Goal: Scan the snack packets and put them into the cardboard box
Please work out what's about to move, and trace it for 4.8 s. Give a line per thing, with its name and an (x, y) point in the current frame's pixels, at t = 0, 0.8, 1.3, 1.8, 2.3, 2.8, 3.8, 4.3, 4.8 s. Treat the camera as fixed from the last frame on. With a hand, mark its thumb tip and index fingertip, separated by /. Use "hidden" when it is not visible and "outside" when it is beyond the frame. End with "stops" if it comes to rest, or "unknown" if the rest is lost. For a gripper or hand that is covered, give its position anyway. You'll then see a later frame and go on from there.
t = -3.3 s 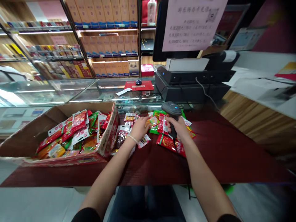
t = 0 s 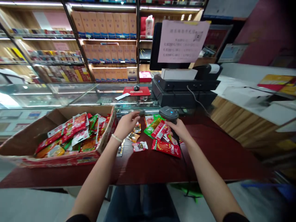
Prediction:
handheld barcode scanner: (169, 115) (182, 118) (174, 121) (168, 127) (162, 135) (163, 124) (180, 129) (196, 133) (177, 119)
red snack packet with white label: (160, 130) (163, 122) (142, 119) (138, 120) (137, 120) (138, 111) (101, 125) stops
red spicy stick packet: (166, 148) (166, 148) (166, 148) (166, 148) (166, 148) (166, 148) (166, 148) (169, 148) (150, 122)
left hand: (139, 117)/(141, 113) (162, 129)/(163, 125) (143, 121)/(144, 119) (139, 118)/(142, 118) (139, 119)/(140, 119) (136, 115)/(136, 111) (149, 140)/(153, 134) (166, 152)/(167, 142) (149, 126)/(148, 123)
right hand: (164, 121)/(169, 125) (177, 123)/(181, 130) (169, 127)/(170, 129) (164, 134)/(165, 131) (162, 143)/(158, 132) (161, 132)/(161, 123) (176, 137)/(176, 130) (194, 141)/(192, 133) (173, 126)/(176, 127)

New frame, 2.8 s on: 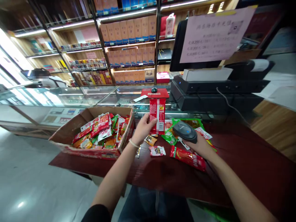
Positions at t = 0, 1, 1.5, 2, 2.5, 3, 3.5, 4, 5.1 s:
handheld barcode scanner: (185, 131) (207, 139) (230, 147) (203, 127) (178, 128) (178, 132) (175, 135) (178, 129) (196, 122)
red snack packet with white label: (157, 115) (121, 125) stops
red spicy stick packet: (188, 158) (188, 158) (191, 159) (169, 128) (149, 126) (149, 123) (150, 124) (152, 118) (114, 142)
left hand: (156, 120)/(156, 116) (169, 147)/(173, 141) (187, 162)/(188, 151) (168, 132)/(167, 128) (147, 122)/(152, 124) (151, 125)/(149, 123) (153, 127)/(149, 127) (148, 121)/(145, 115) (163, 127)/(164, 125)
right hand: (181, 140)/(181, 130) (202, 148)/(201, 139) (225, 156)/(223, 145) (198, 135)/(201, 136) (174, 134)/(179, 138) (175, 139)/(176, 134) (172, 142)/(171, 133) (174, 136)/(176, 131) (191, 130)/(195, 133)

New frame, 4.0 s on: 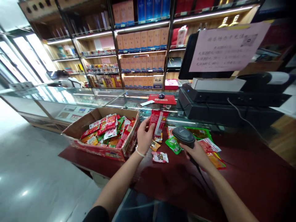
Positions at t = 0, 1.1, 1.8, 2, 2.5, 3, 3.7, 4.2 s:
handheld barcode scanner: (184, 136) (203, 131) (244, 136) (241, 136) (209, 130) (183, 135) (184, 137) (184, 137)
red spicy stick packet: (158, 122) (119, 142) stops
orange snack packet with red edges: (216, 160) (216, 160) (216, 160) (215, 156) (169, 131) (158, 127) stops
left hand: (153, 124)/(151, 118) (168, 132)/(170, 130) (211, 168)/(208, 150) (206, 159)/(205, 152) (165, 132)/(164, 128) (150, 125)/(161, 129) (156, 130)/(159, 135) (160, 130)/(161, 132)
right hand: (179, 143)/(181, 138) (197, 138)/(201, 142) (234, 141)/(233, 143) (231, 141)/(230, 143) (202, 137)/(207, 145) (178, 141)/(184, 149) (179, 145)/(183, 146) (179, 145)/(183, 147)

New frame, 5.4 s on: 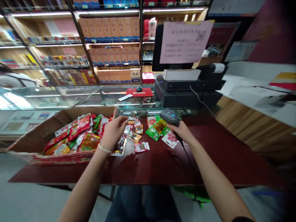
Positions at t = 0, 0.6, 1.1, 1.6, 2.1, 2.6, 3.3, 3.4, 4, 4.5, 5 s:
handheld barcode scanner: (170, 117) (195, 117) (197, 116) (171, 112) (156, 126) (161, 122) (155, 118) (156, 117) (175, 114) (179, 116) (182, 117)
white packet of dark snack: (172, 138) (178, 133) (178, 129) (142, 121) (138, 125) (140, 120) (93, 141) stops
left hand: (128, 121)/(129, 120) (181, 138)/(175, 127) (173, 133)/(173, 133) (142, 122)/(142, 122) (136, 127)/(138, 127) (137, 122)/(139, 121) (82, 127)/(86, 125) (85, 124)/(89, 122) (151, 124)/(152, 120) (159, 131)/(156, 125) (159, 125)/(155, 122)
right hand: (166, 125)/(171, 129) (190, 123)/(192, 126) (192, 122)/(192, 123) (166, 120)/(170, 124) (152, 134)/(153, 130) (157, 128)/(161, 132) (150, 125)/(155, 130) (150, 125)/(155, 130) (171, 121)/(172, 123) (175, 121)/(178, 127) (176, 122)/(176, 124)

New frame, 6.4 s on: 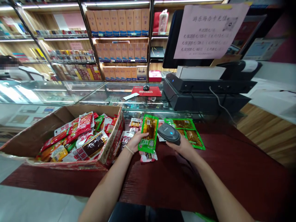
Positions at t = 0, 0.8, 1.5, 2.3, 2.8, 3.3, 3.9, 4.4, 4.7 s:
handheld barcode scanner: (169, 134) (185, 125) (177, 122) (204, 121) (221, 120) (188, 128) (178, 133) stops
green snack packet: (149, 133) (150, 124) (97, 142) stops
green snack packet: hidden hidden hidden (185, 124) (181, 121) (151, 129) (146, 124) (144, 131) (145, 132)
left hand: (150, 134)/(151, 131) (145, 124)/(144, 121) (105, 122)/(106, 113) (187, 134)/(186, 122) (183, 124)/(182, 121) (154, 130)/(154, 128) (144, 126)/(145, 124) (145, 129)/(148, 133) (146, 131)/(149, 133)
right hand: (166, 143)/(167, 133) (177, 133)/(180, 139) (170, 130)/(176, 135) unknown

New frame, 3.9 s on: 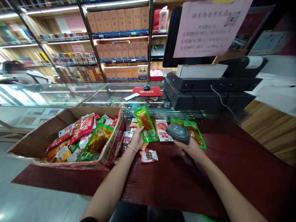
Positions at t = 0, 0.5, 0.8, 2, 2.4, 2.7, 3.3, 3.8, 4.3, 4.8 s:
handheld barcode scanner: (178, 133) (179, 133) (179, 134) (175, 124) (201, 119) (223, 121) (241, 121) (235, 121) (192, 119) (165, 138)
green snack packet: (146, 124) (145, 131) (146, 132) (108, 124) stops
green snack packet: (195, 134) (195, 134) (195, 134) (195, 134) (195, 134) (195, 134) (198, 134) (181, 125) (150, 122) (146, 123)
left hand: (145, 126)/(145, 124) (145, 129)/(148, 133) (146, 131)/(149, 133) (96, 121)/(101, 115) (148, 120)/(150, 115) (186, 133)/(185, 127) (209, 149)/(199, 131) (176, 131)/(174, 122) (144, 126)/(143, 123) (138, 124)/(143, 122)
right hand: (173, 141)/(175, 137) (174, 142)/(176, 139) (175, 143)/(180, 147) (170, 134)/(175, 139) (195, 128)/(197, 131) (216, 128)/(216, 131) (232, 128)/(229, 130) (225, 127)/(222, 130) (185, 127)/(189, 133) (162, 148)/(164, 146)

